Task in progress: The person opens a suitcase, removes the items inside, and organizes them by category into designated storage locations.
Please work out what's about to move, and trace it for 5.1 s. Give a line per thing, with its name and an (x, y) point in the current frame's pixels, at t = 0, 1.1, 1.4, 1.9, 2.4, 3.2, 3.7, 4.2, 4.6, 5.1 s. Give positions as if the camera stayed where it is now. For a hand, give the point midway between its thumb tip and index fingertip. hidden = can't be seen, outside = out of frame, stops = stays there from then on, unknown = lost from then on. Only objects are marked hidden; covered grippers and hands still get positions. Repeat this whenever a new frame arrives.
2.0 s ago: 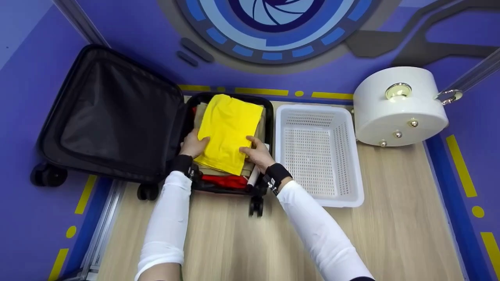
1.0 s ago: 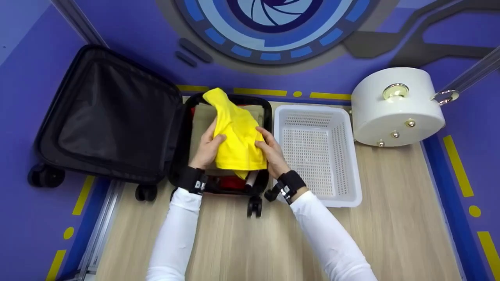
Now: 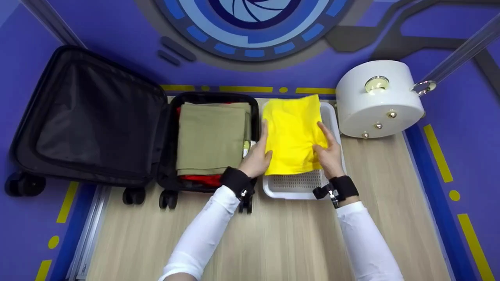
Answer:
yellow folded garment: (293, 135) (298, 153) stops
left hand: (272, 141) (251, 147) (199, 140) (187, 148) (189, 147) (190, 130) stops
right hand: (318, 137) (309, 134) (262, 141) (240, 148) (236, 152) (231, 150) (237, 146) (240, 139) (228, 145) unknown

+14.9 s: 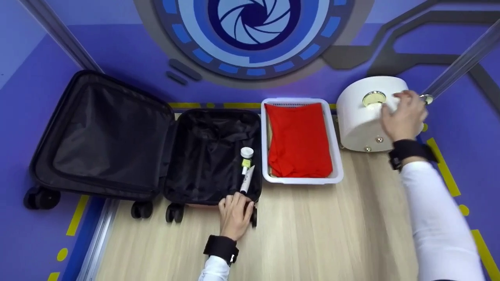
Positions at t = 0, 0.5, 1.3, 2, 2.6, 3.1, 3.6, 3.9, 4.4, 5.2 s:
round white cosmetics organizer: (373, 112) (373, 112) (389, 142) (402, 194) stops
white arched top drawer with gold knob: (386, 128) (386, 128) (386, 154) (386, 201) (382, 209) (382, 209) (383, 208) (383, 209) (373, 217) (368, 224)
white rectangular middle drawer with gold knob: (379, 140) (379, 140) (374, 166) (375, 213) (381, 232) (381, 232) (381, 232) (381, 232) hidden hidden
left hand: (254, 204) (254, 203) (253, 204) (254, 204) (285, 200) (351, 210) (385, 213) (384, 214) (366, 225) (350, 237)
right hand: (389, 105) (407, 100) (421, 139) (432, 197) (410, 190) (403, 187) stops

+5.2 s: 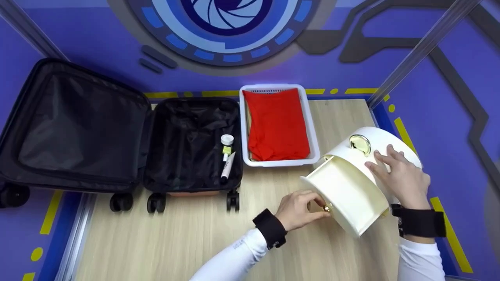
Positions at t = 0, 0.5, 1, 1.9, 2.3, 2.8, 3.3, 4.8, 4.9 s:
white cosmetic tube with black cap: (228, 166) (229, 164) (229, 162) (249, 138) (326, 178) (345, 209) (346, 215) hidden hidden
left hand: (326, 211) (253, 159) (228, 170) (246, 149) (317, 175) (337, 196) (336, 195) (338, 205) (339, 202)

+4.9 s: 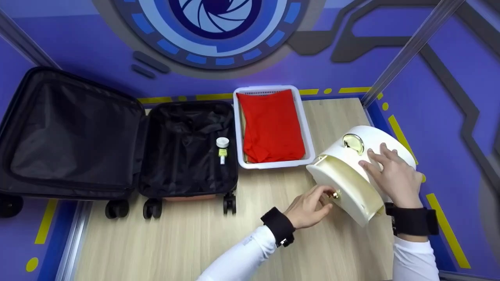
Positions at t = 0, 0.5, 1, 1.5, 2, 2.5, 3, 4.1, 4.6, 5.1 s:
white arched top drawer with gold knob: (344, 190) (350, 182) stops
white rectangular middle drawer with gold knob: hidden (339, 190) (339, 190) (339, 190) (343, 194) (339, 196) (335, 200) stops
left hand: (335, 202) (346, 194) (341, 193) (338, 193) (340, 193) (328, 203) (316, 211) (249, 162) (231, 156) (231, 161)
right hand: (367, 160) (367, 160) (368, 161) (367, 160) (367, 160) (367, 161) (366, 165) (374, 174) stops

